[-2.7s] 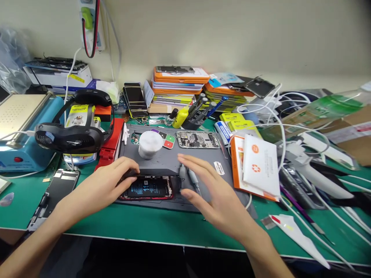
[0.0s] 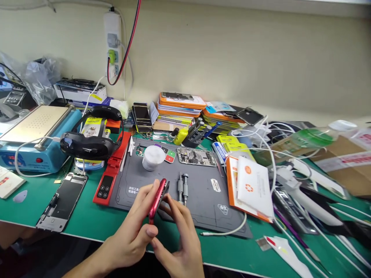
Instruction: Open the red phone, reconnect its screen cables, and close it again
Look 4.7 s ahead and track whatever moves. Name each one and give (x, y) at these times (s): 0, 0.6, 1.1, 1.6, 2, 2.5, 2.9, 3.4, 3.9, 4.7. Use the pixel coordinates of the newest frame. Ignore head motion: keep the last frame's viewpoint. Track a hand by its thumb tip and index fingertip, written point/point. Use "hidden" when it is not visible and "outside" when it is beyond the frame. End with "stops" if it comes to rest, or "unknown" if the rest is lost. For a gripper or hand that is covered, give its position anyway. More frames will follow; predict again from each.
red phone: (158, 201) (159, 200) (157, 200) (156, 201) (160, 208) (156, 211) (159, 221) (157, 226) (157, 229) (151, 234)
left hand: (153, 229)/(159, 183) (153, 225)/(160, 183) (152, 230)/(159, 184) (152, 233)/(158, 184) (160, 240)/(161, 189) (150, 236)/(158, 195) (145, 231)/(151, 193) (146, 230)/(155, 197) (147, 239)/(154, 202) (139, 232)/(146, 201)
right hand: (154, 230)/(167, 196) (153, 229)/(166, 194) (154, 231)/(165, 196) (155, 233)/(167, 196) (153, 238)/(159, 202) (191, 215)/(182, 191) (165, 213)/(159, 211) (168, 209)/(157, 211) (162, 223)/(153, 223) (147, 233)/(141, 228)

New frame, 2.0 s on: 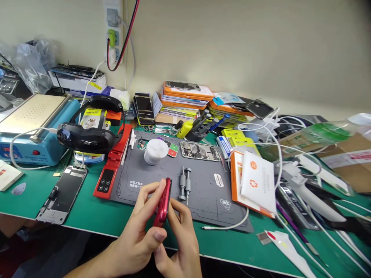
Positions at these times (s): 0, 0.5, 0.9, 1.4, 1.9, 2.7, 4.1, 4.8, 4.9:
red phone: (163, 204) (159, 208) (161, 216) (160, 221) (159, 225) (153, 229) (140, 235) (154, 204) (153, 190)
left hand: (163, 237)/(165, 184) (152, 234)/(161, 190) (148, 227)/(153, 187) (148, 226)/(158, 192) (149, 235)/(156, 196) (141, 228)/(147, 195) (137, 210)/(141, 198) (125, 187)/(131, 191) (125, 186)/(132, 188)
right hand: (155, 233)/(161, 197) (195, 210)/(187, 187) (169, 210)/(161, 207) (171, 205)/(160, 207) (166, 220)/(156, 219) (149, 229)/(143, 224) (154, 217)/(143, 219) (189, 226)/(175, 197) unknown

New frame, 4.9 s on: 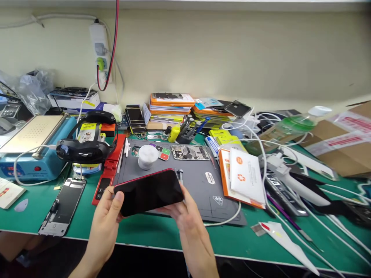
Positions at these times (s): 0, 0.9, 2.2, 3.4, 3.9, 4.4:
red phone: (148, 193) (151, 191) (158, 202) (149, 192) (159, 209) (145, 187)
left hand: (121, 191)/(129, 193) (138, 200)/(143, 191) (140, 216)/(148, 202) (127, 186)/(132, 184) (148, 212)/(160, 201) (156, 182)/(160, 178)

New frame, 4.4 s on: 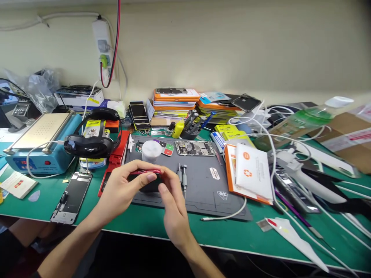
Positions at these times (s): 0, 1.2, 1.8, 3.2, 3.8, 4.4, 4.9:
red phone: (147, 179) (160, 179) (159, 181) (147, 180) (152, 196) (148, 190) (160, 181)
left hand: (158, 174)/(162, 171) (167, 177)/(171, 177) (153, 179)/(160, 172) (133, 181)/(143, 177) (132, 191)/(140, 190) (122, 183)/(126, 182) (143, 180)/(149, 171)
right hand: (163, 182)/(154, 169) (168, 181)/(159, 174) (173, 177)/(160, 170) (157, 191)/(154, 173) (165, 197)/(159, 196) (169, 194)/(164, 189) (161, 194)/(160, 182)

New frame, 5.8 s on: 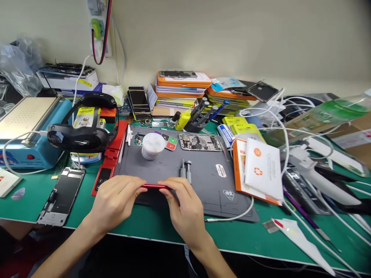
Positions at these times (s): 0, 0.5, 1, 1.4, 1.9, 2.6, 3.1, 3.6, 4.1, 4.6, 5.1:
red phone: (152, 188) (150, 184) (147, 183) (146, 182) (145, 177) (154, 185) (151, 189) (154, 187) (156, 182) (164, 192) (163, 194)
left hand: (142, 188)/(146, 185) (137, 185)/(142, 181) (138, 180)/(144, 183) (117, 186)/(146, 179) (126, 177)/(137, 164) (144, 192)/(145, 186) (147, 188)/(149, 186) (124, 198)/(154, 187) (137, 182)/(141, 172) (157, 196)/(161, 186) (155, 196)/(160, 188)
right hand: (165, 188)/(159, 185) (164, 187)/(159, 183) (158, 182)/(148, 183) (182, 190)/(148, 180) (164, 183)/(147, 171) (173, 197)/(191, 171) (160, 189)/(150, 187) (190, 198)/(161, 184) (187, 182)/(177, 162) (179, 193)/(155, 171) (180, 183)/(157, 163)

